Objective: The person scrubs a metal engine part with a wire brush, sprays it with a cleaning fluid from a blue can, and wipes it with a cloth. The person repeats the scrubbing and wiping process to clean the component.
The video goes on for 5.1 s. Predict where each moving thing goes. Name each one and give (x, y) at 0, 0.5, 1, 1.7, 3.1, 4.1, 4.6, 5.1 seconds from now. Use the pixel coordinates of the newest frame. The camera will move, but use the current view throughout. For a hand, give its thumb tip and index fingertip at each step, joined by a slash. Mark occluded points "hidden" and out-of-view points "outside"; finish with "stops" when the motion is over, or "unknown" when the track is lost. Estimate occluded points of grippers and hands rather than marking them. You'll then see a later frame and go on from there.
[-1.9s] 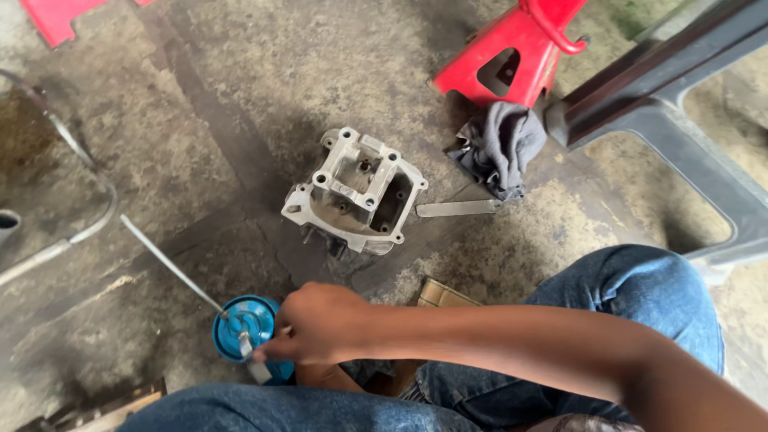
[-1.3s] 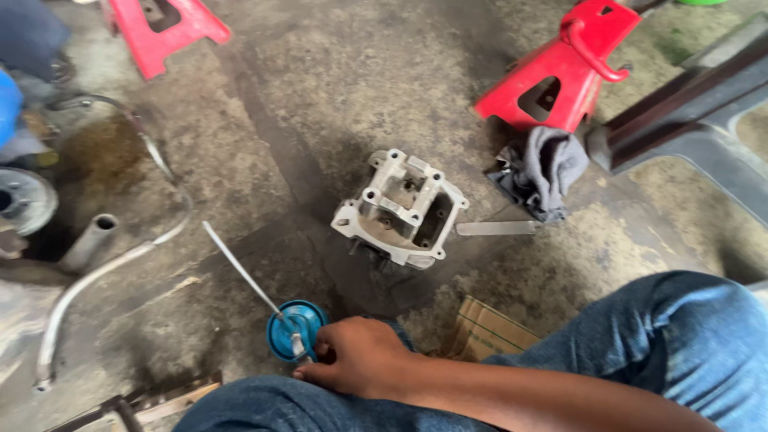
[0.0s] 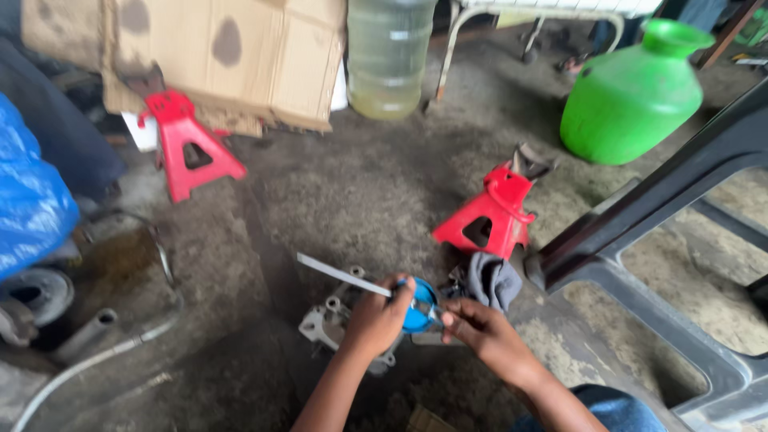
blue oil can with long spout: (416, 306) (406, 293) (452, 301) (452, 296) (448, 297) (455, 334) (462, 385) (456, 388)
left hand: (413, 280)/(410, 276) (369, 253)/(391, 269) (332, 226)/(334, 214) (349, 241)/(351, 208) (346, 259)/(348, 211) (389, 361)/(328, 317) (374, 370)/(345, 326) (375, 363)/(341, 328)
right hand: (444, 317)/(436, 320) (430, 326)/(435, 306) (505, 279)/(512, 277) (510, 274)/(514, 273) (499, 280)/(509, 284) (480, 295)/(487, 292) (477, 348)/(493, 352) (472, 347)/(487, 352)

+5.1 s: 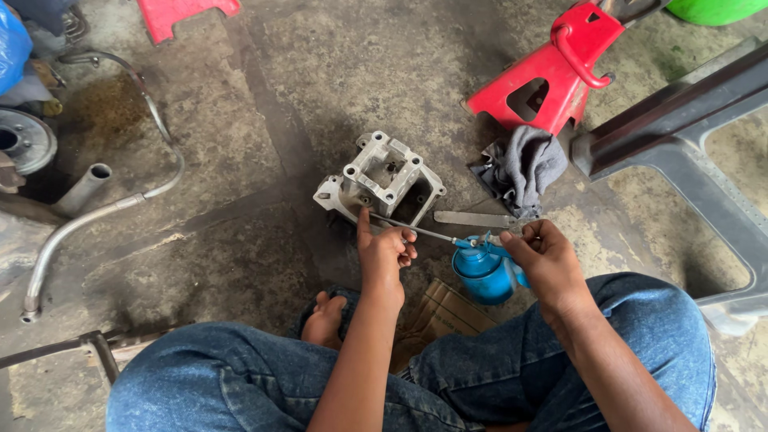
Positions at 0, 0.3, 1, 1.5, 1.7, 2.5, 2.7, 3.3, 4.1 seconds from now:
blue oil can with long spout: (482, 272) (489, 268) (485, 263) (484, 262) (484, 263) (467, 255) (456, 245) (452, 247) (453, 251)
left hand: (401, 244)/(365, 211) (390, 244)/(362, 211) (386, 242)/(364, 213) (392, 240)/(369, 210) (392, 236)/(370, 209) (378, 231)/(354, 187) (372, 225)/(346, 183) (369, 221)/(346, 180) (364, 220)/(349, 179)
right hand: (505, 235)/(520, 241) (510, 233)/(524, 238) (511, 224)/(520, 225) (512, 223)/(522, 229) (510, 226)/(520, 230) (502, 239)/(509, 238) (493, 243)/(494, 233) (489, 241)/(480, 229) (483, 254)/(470, 238)

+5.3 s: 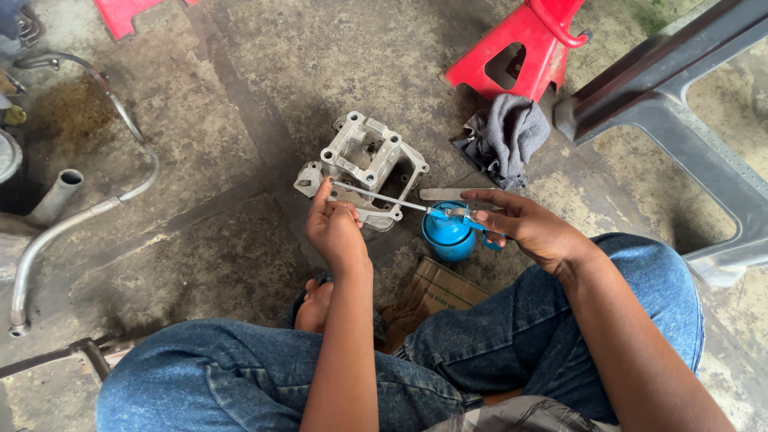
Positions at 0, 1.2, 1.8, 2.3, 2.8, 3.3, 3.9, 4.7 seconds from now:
blue oil can with long spout: (450, 232) (455, 229) (461, 231) (461, 229) (462, 228) (462, 229) (462, 228) (475, 227)
right hand: (475, 218)/(461, 199) (479, 205)/(473, 197) (487, 202)/(489, 192) (486, 198)/(491, 193) (487, 198)/(498, 193) (488, 194)/(500, 191) (490, 190)/(504, 190) (517, 174)/(516, 193)

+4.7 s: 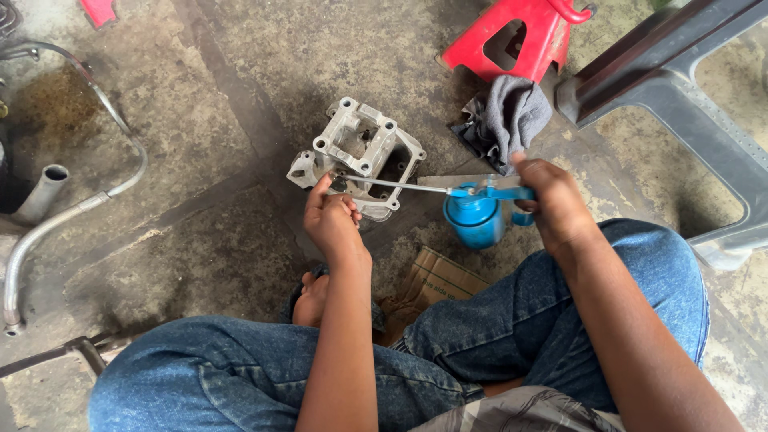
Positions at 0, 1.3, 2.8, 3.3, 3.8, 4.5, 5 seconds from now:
blue oil can with long spout: (474, 217) (492, 185) (393, 91) stops
grey cloth rag: (505, 118) (505, 118) (523, 84) (512, 170) (425, 164) (464, 227) (367, 233)
silver metal engine cylinder head: (360, 157) (360, 157) (360, 157) (360, 157) (360, 157) (360, 157) (317, 173)
left hand: (343, 206)/(332, 173) (328, 203)/(294, 175) (232, 91)/(213, 85) (496, 164)/(504, 108) (439, 95)/(430, 97) (460, 214)/(447, 186) (336, 140)/(272, 118)
right hand: (519, 160)/(517, 179) (548, 152)/(545, 173) (563, 54)/(569, 65) (528, 84)/(484, 114) (506, 125)/(485, 79) (451, 162)/(445, 163) (363, 214)/(346, 198)

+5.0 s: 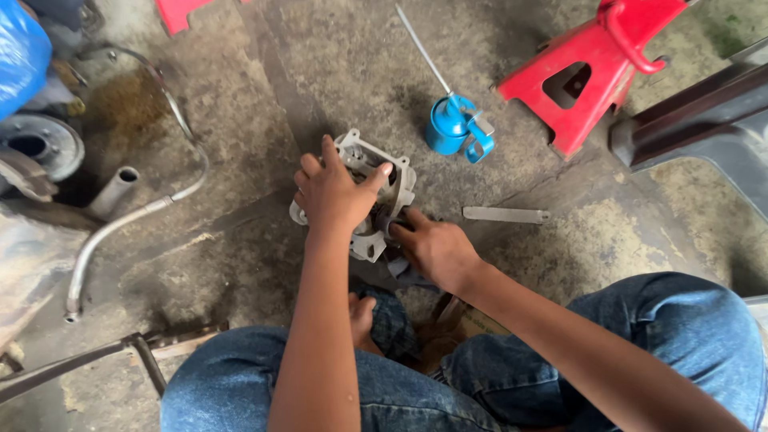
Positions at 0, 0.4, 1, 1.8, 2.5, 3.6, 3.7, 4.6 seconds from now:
grey cloth rag: (408, 264) (403, 258) (405, 259) (418, 255) (415, 256) (403, 249) (418, 255) (420, 245)
silver metal engine cylinder head: (360, 196) (343, 187) (339, 191) (339, 181) (336, 187) (339, 195) (340, 194) (327, 178)
right hand: (406, 245)/(390, 226) (414, 261)/(391, 242) (400, 229)/(397, 210) (420, 233)/(413, 219) (419, 226)/(413, 210) (417, 251)/(404, 238) (418, 257)/(400, 241) (399, 261)/(395, 249)

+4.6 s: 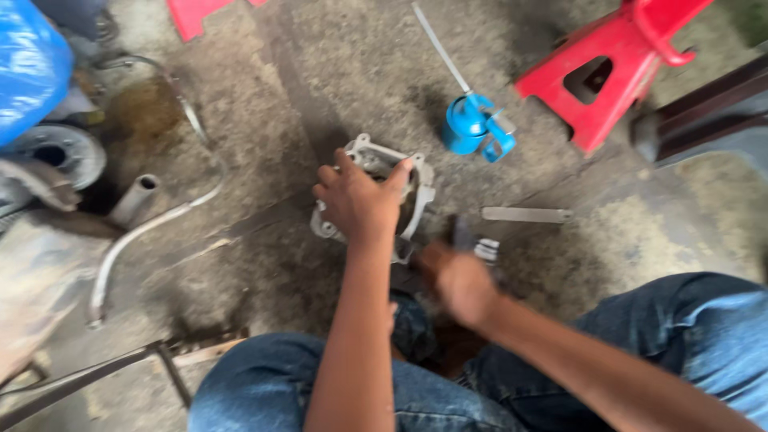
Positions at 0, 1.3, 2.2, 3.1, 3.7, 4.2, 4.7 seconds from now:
grey cloth rag: (450, 254) (461, 267) (456, 264) (457, 255) (454, 262) (450, 258) (459, 255)
left hand: (413, 168)/(340, 154) (419, 169)/(347, 155) (421, 171)/(354, 159) (420, 179)/(369, 142) (421, 176)/(369, 140) (423, 173)/(369, 140) (423, 172)/(361, 145)
right hand: (428, 270)/(424, 258) (463, 227)/(446, 213) (466, 243)/(446, 226) (465, 225)/(445, 209) (469, 236)/(447, 223) (454, 235)/(447, 219) (427, 276)/(415, 263)

